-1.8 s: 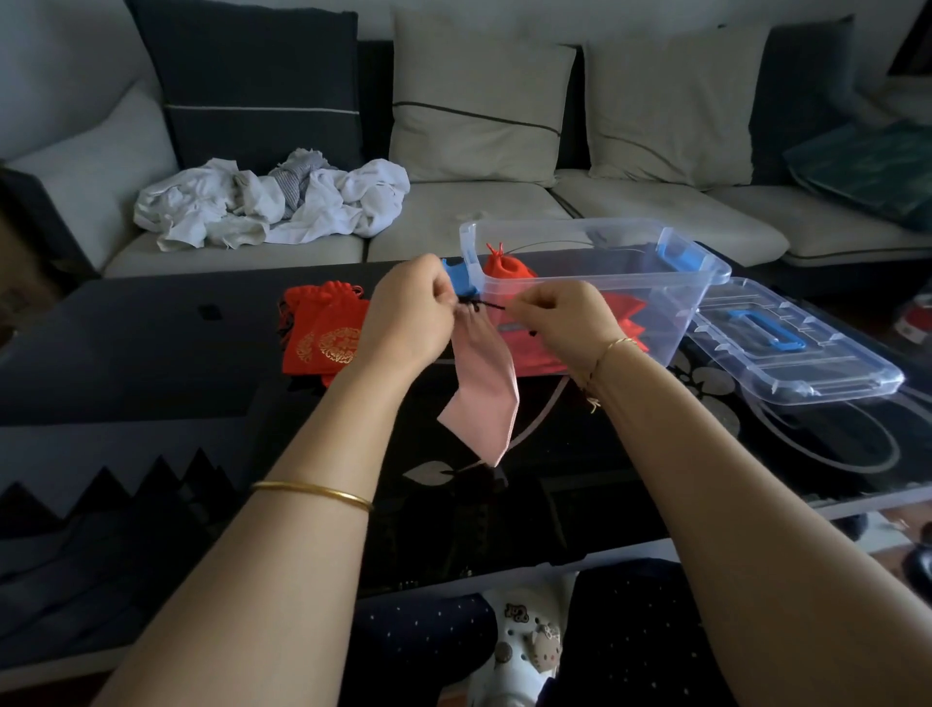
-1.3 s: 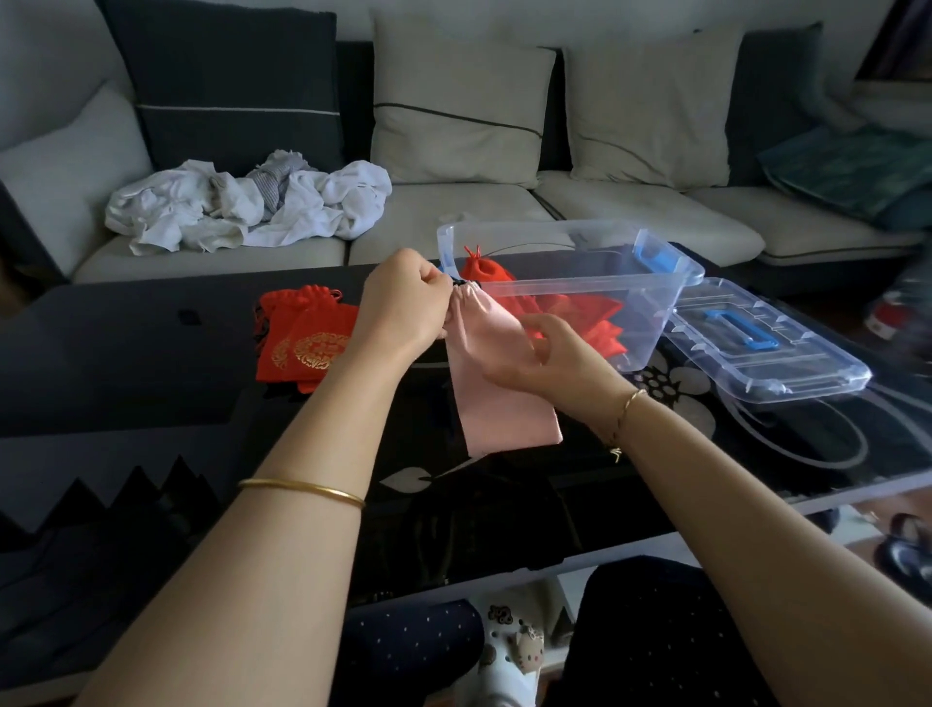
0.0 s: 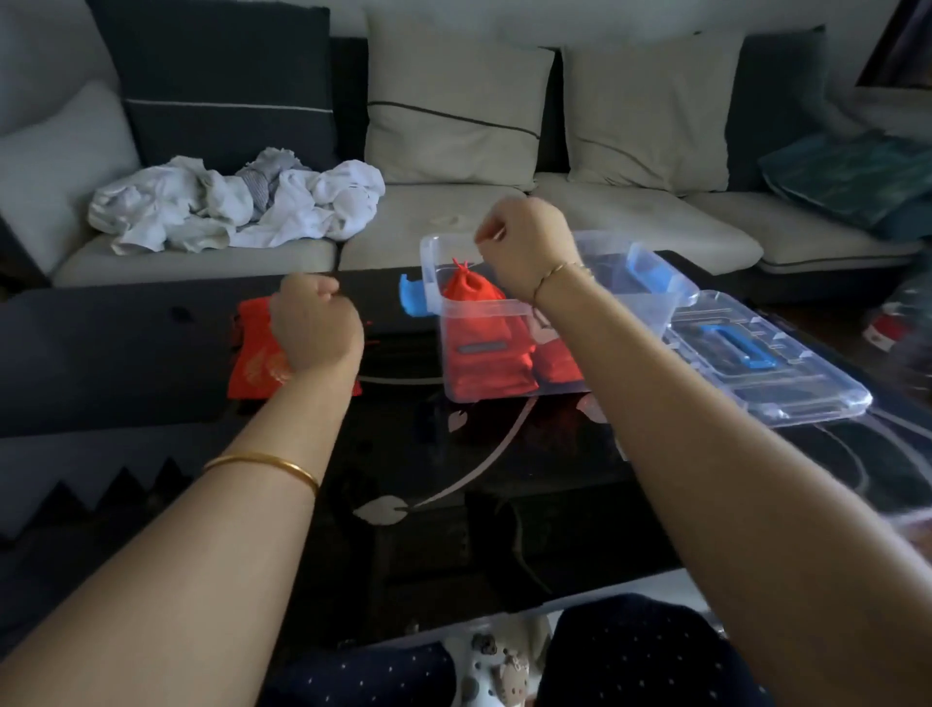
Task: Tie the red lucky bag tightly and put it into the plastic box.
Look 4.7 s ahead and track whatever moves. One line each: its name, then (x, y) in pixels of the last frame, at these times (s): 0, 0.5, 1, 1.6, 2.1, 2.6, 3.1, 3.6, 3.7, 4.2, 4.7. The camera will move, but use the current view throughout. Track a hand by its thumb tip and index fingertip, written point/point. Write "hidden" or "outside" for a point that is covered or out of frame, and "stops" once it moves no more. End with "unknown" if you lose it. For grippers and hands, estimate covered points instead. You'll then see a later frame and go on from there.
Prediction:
red drawstring bag with gold emblem: hidden (285, 358) (310, 363) (320, 360) (335, 395) (385, 427) (392, 424) (389, 426) (394, 428) (394, 426) (393, 409)
left hand: (319, 298)/(328, 280) (289, 408)/(294, 360) (311, 383)/(314, 381) (336, 387)/(316, 360) (337, 393)/(342, 393) (367, 378)/(368, 364) (381, 379)/(374, 333) (373, 364)/(367, 344) (354, 346)/(356, 342) (306, 345)/(320, 354) (260, 332)/(276, 345)
right hand: (494, 238)/(475, 239) (361, 408)/(348, 372) (339, 418)/(347, 368) (344, 417)/(355, 355) (369, 391)/(376, 398) (443, 414)/(426, 400) (460, 380)/(444, 363) (475, 361)/(464, 381) (483, 354)/(471, 372) (498, 333)/(491, 363) (527, 352)/(530, 353)

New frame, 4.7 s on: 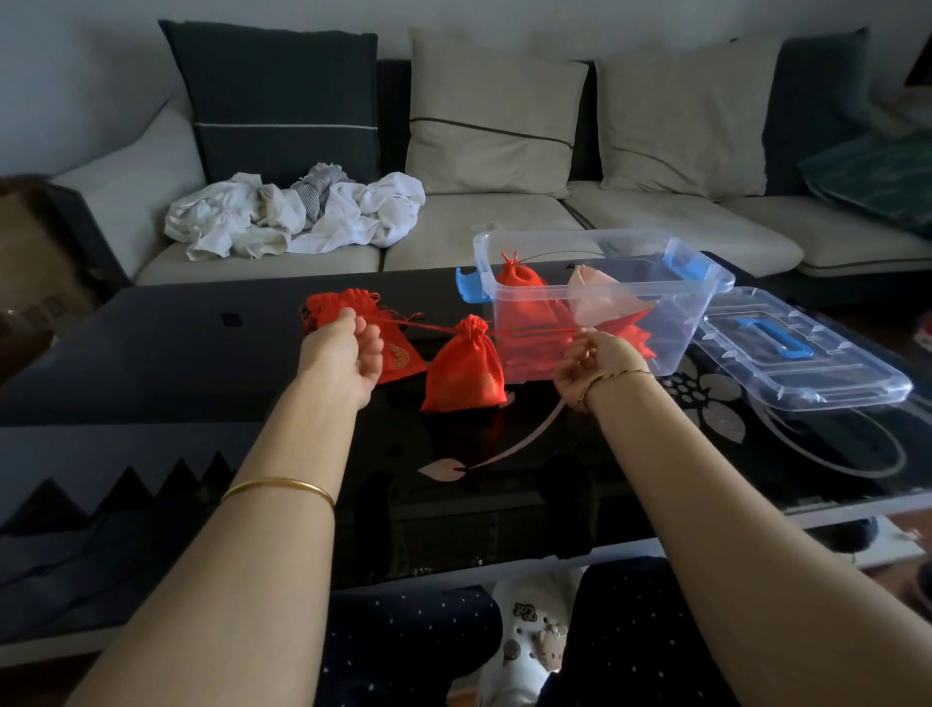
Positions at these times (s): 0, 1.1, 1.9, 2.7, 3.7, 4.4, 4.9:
red drawstring bag with gold emblem: (466, 372) (460, 403) (456, 396) (481, 402) (489, 407) (488, 405) (480, 400)
left hand: (349, 310)/(364, 320) (485, 293)/(490, 294) (471, 305)/(475, 295) (474, 286)/(489, 267) (472, 289)/(483, 315) (490, 320)/(493, 323) (477, 318)/(480, 317)
right hand: (577, 333)/(581, 332) (487, 291)/(481, 313) (484, 319)/(488, 349) (492, 300)/(481, 322) (546, 280)/(531, 305) (515, 323)/(511, 317) (490, 333)/(485, 328)

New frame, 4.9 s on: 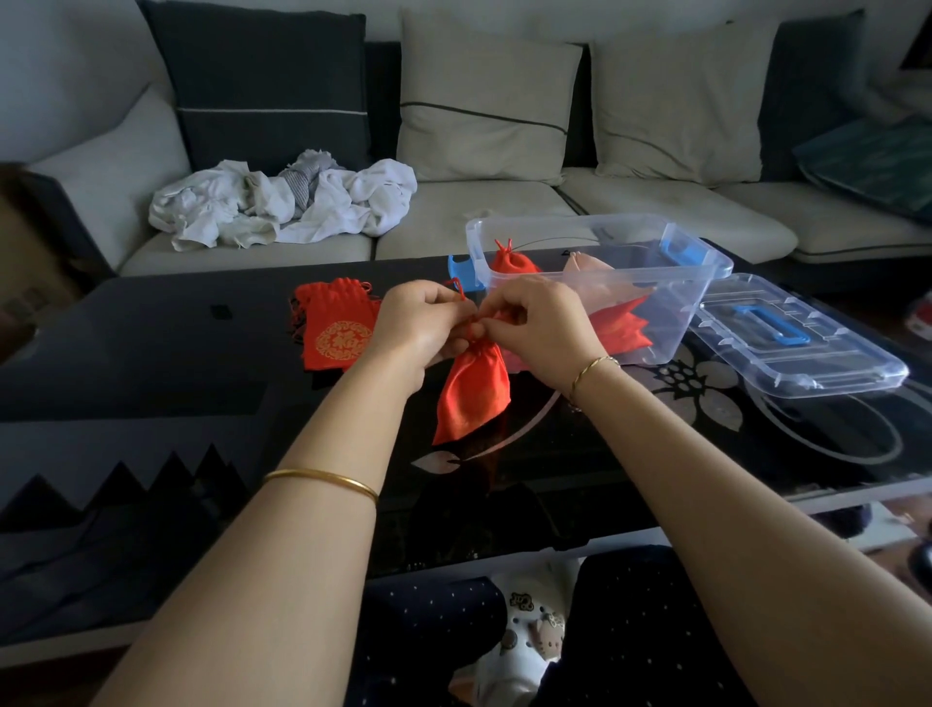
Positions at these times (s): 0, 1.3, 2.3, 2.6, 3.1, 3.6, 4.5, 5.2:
red drawstring bag with gold emblem: (473, 391) (483, 382) (599, 232) (596, 280) stops
red drawstring bag with gold emblem: (339, 328) (339, 328) (339, 328) (339, 328) (355, 330) (384, 361) (442, 387) (470, 379)
red drawstring bag with gold emblem: hidden hidden hidden hidden hidden (328, 341) (395, 382) (395, 382)
left hand: (469, 306)/(472, 306) (468, 307)/(473, 315) (482, 203)/(497, 192) (403, 243)/(411, 231) (365, 370)/(374, 345) (392, 390)/(377, 368) (400, 330)/(363, 310) (443, 320)/(449, 315)
right hand: (483, 321)/(477, 317) (522, 325)/(516, 330) (607, 236)/(623, 242) (624, 228)/(616, 236) (437, 359)/(418, 364) (431, 388)/(423, 389) (460, 373)/(447, 362) (527, 299)/(517, 311)

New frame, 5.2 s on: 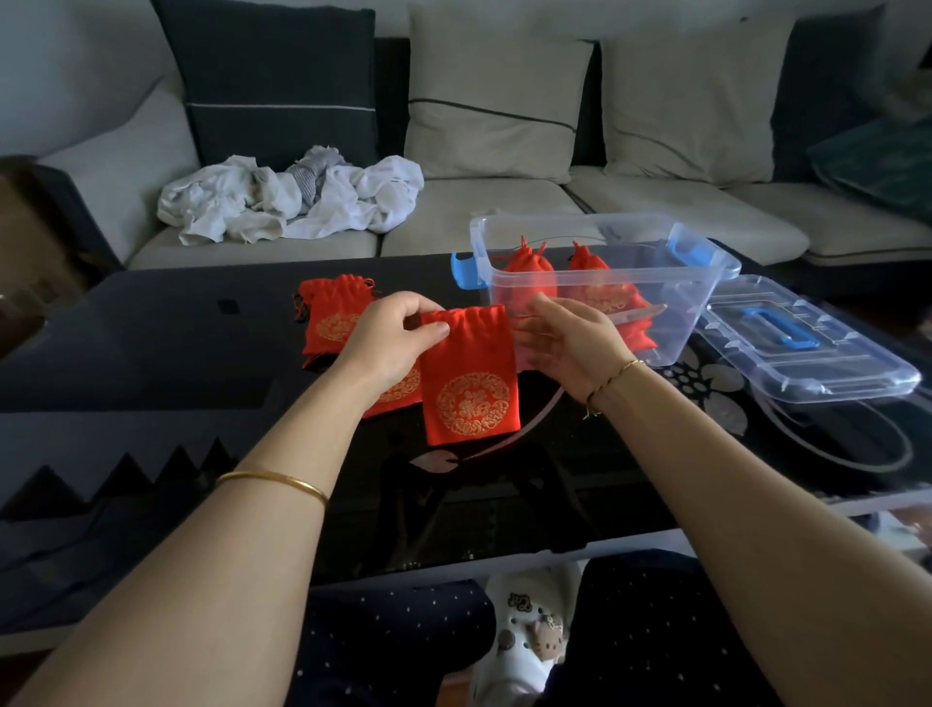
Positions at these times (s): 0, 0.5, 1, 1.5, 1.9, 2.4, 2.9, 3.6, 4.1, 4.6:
red drawstring bag with gold emblem: (470, 378) (462, 378) (474, 395) (458, 365) (433, 362) (456, 396) (472, 402) (452, 412) (472, 390) (505, 371)
left hand: (444, 317)/(450, 313) (439, 319)/(442, 314) (405, 330)/(420, 328) (370, 310)/(383, 321) (398, 237)/(417, 255) (497, 296)/(496, 306) (477, 288)/(481, 288) (477, 298)/(497, 276) (481, 298)/(491, 279) (440, 263)/(466, 311)
right hand: (529, 298)/(519, 309) (532, 317)/(528, 318) (545, 292)/(549, 331) (565, 318)/(576, 323) (553, 266)/(546, 279) (495, 230)/(478, 252) (500, 277)/(503, 305) (484, 304)/(474, 314) (510, 277)/(496, 310) (550, 274)/(553, 305)

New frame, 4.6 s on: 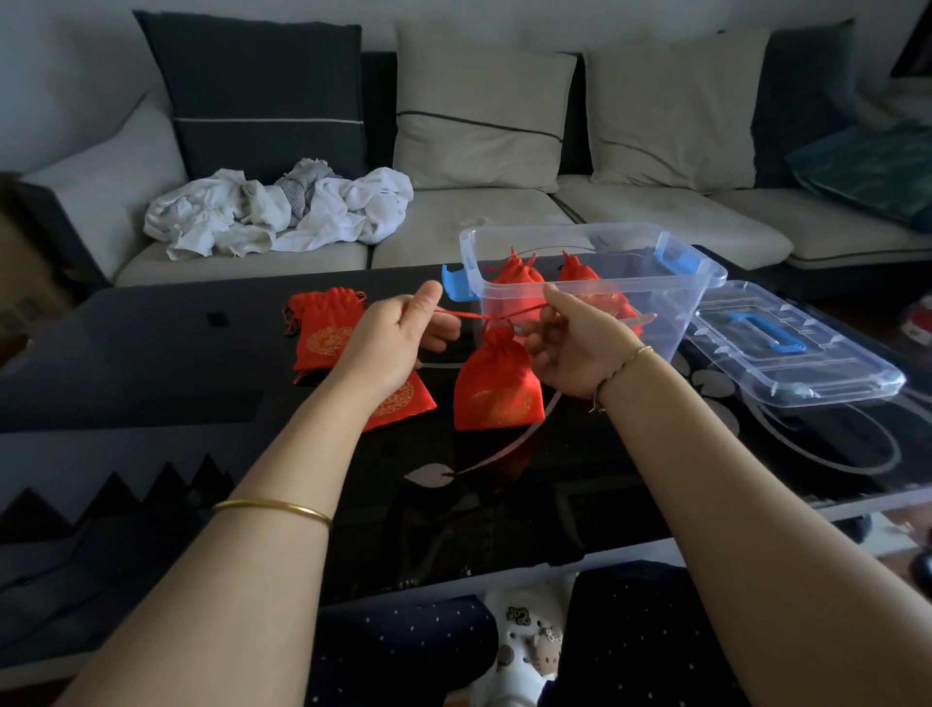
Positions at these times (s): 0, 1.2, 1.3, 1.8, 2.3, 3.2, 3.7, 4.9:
red drawstring bag with gold emblem: (498, 383) (526, 403) (523, 401) (484, 384) (480, 388) (479, 365) (474, 392) (572, 278)
left hand: (431, 278)/(457, 324) (505, 329)/(498, 343) (494, 325)/(494, 338) (470, 312)/(474, 321) (453, 315)/(457, 327) (488, 326)/(485, 317) (474, 311)/(473, 311) (483, 217)/(499, 222)
right hand: (540, 285)/(544, 317) (510, 269)/(492, 309) (506, 301)/(495, 316) (470, 339)/(476, 325) (473, 325)/(467, 328) (483, 328)/(492, 333) (482, 324)/(489, 329) (587, 266)/(587, 254)

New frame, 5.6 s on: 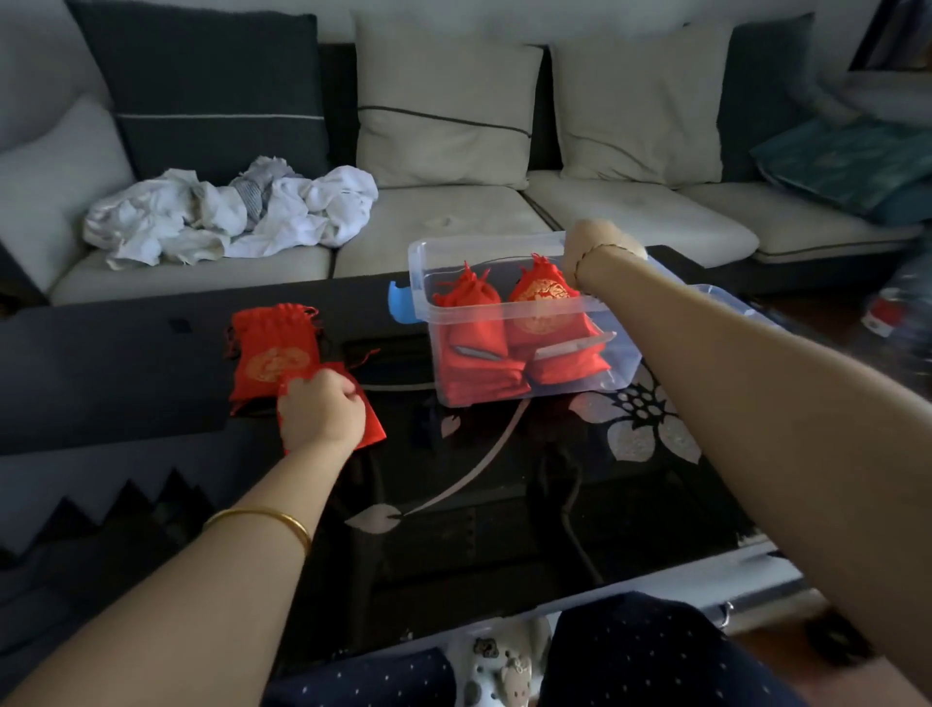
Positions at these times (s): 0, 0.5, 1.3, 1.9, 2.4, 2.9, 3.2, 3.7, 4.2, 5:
red drawstring bag with gold emblem: (333, 407) (345, 488) (373, 490) (374, 480) (393, 472) (394, 441) (360, 488) (348, 502) (360, 526) (346, 520)
left hand: (347, 391)/(347, 384) (385, 467)/(385, 476) (373, 412)/(368, 399) (316, 394)/(326, 402) (299, 374)/(306, 408) (287, 338)/(285, 346) (332, 274)/(372, 298) (423, 334)/(421, 345) (407, 321)/(411, 324) (400, 340)/(416, 317)
right hand: (575, 265)/(571, 257) (377, 466)/(390, 462) (448, 413)/(432, 410) (479, 360)/(478, 367) (506, 361)/(501, 381) (544, 357)/(541, 363) (490, 286)/(473, 317) (426, 273)/(405, 314) (435, 294)/(427, 337) (425, 361)/(398, 365)

